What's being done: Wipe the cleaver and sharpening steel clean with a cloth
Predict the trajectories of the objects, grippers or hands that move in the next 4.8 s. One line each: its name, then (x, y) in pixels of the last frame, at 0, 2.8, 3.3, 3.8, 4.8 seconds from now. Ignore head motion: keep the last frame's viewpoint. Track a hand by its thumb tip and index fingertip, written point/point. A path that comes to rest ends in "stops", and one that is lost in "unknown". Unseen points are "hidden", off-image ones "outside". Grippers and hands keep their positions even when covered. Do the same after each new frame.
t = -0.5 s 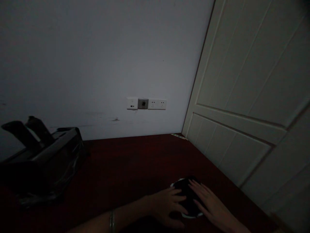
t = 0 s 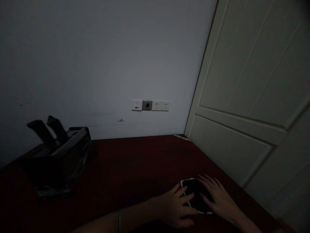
black knife block: (59, 161) (180, 149) (185, 149) stops
steel cleaver with black handle: (44, 135) (183, 125) (191, 127) stops
right hand: (200, 193)/(195, 178) (182, 131)/(179, 130) (189, 132)/(185, 132) unknown

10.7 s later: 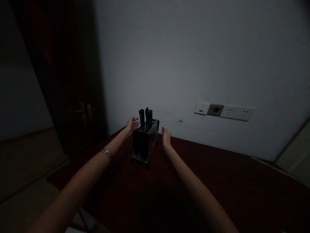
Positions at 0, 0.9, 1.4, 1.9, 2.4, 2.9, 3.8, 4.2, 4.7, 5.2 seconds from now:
black cloth with white edge: hidden outside outside outside (186, 189) (131, 185) (135, 185) stops
left hand: (135, 114)/(138, 114) (266, 195)/(279, 195) outside outside (158, 173)/(167, 176) (113, 176)/(121, 176) (180, 164)/(183, 159) (179, 152)/(176, 147) stops
right hand: (164, 129)/(159, 126) outside/(300, 209) outside outside (189, 181)/(188, 173) (140, 180)/(143, 171) (216, 171)/(213, 164) (218, 168)/(218, 162) stops

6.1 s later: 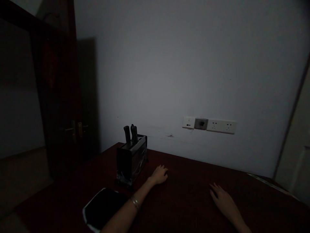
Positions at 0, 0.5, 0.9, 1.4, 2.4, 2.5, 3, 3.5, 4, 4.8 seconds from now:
steel cleaver with black handle: (127, 136) (127, 136) (127, 136) (128, 136) (128, 135) (128, 135) (127, 132) (126, 127) (125, 124) (116, 113)
left hand: (169, 175)/(170, 170) (141, 139)/(147, 132) (124, 134)/(123, 128) (129, 140)/(130, 137) (130, 138)/(131, 137) (130, 138)/(131, 136) (128, 131)/(130, 129) (127, 122)/(128, 121) (126, 115)/(127, 113) (118, 95)/(120, 94)
right hand: (211, 192)/(210, 185) (210, 192)/(210, 186) (211, 193)/(210, 187) (210, 193)/(210, 186) (211, 194)/(210, 186) (212, 194)/(209, 187) (211, 193)/(210, 187) (212, 194)/(208, 189) (212, 194)/(208, 189) (213, 185)/(210, 183)

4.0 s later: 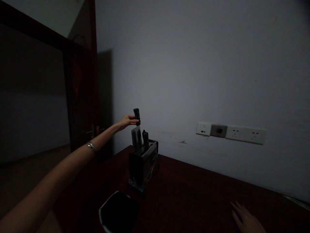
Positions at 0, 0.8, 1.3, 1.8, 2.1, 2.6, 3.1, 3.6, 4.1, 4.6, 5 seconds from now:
black cloth with white edge: (119, 212) (119, 212) (119, 212) (119, 212) (119, 212) (119, 212) (119, 212) (119, 212) (119, 212) (119, 215) (130, 221)
steel cleaver with black handle: (137, 129) (127, 122) (177, 160) (221, 184) (226, 187) (229, 210) (218, 201) (223, 193) (225, 196) (214, 201) (220, 211)
left hand: (139, 121)/(140, 119) (132, 104)/(134, 102) (176, 139)/(177, 135) (222, 187)/(223, 181) (226, 192)/(228, 186) (220, 203)/(236, 202) (219, 229)/(232, 228) (213, 231)/(230, 217) (154, 210)/(162, 214) (112, 197)/(108, 199) (134, 198)/(129, 198)
right hand: (234, 215)/(229, 207) (235, 205)/(231, 201) (228, 176)/(216, 181) (225, 188)/(212, 200) (228, 185)/(215, 197) (223, 187)/(219, 196) (218, 192)/(211, 205) (222, 191)/(216, 205) (229, 194)/(222, 205) (220, 201)/(218, 211) (231, 219)/(231, 231)

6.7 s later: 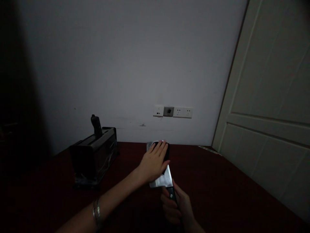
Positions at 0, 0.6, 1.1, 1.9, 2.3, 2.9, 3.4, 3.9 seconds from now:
black cloth with white edge: (161, 152) (158, 152) (160, 157) (154, 149) (157, 157) (155, 153) (154, 155) (155, 160)
steel cleaver with black handle: (165, 179) (162, 181) (167, 180) (163, 176) (165, 178) (158, 184) (160, 180) (163, 182)
left hand: (170, 162)/(169, 146) (168, 160)/(166, 145) (171, 168)/(168, 150) (163, 154)/(161, 141) (166, 164)/(164, 148) (164, 161)/(162, 147) (162, 159)/(160, 147) (165, 166)/(162, 150)

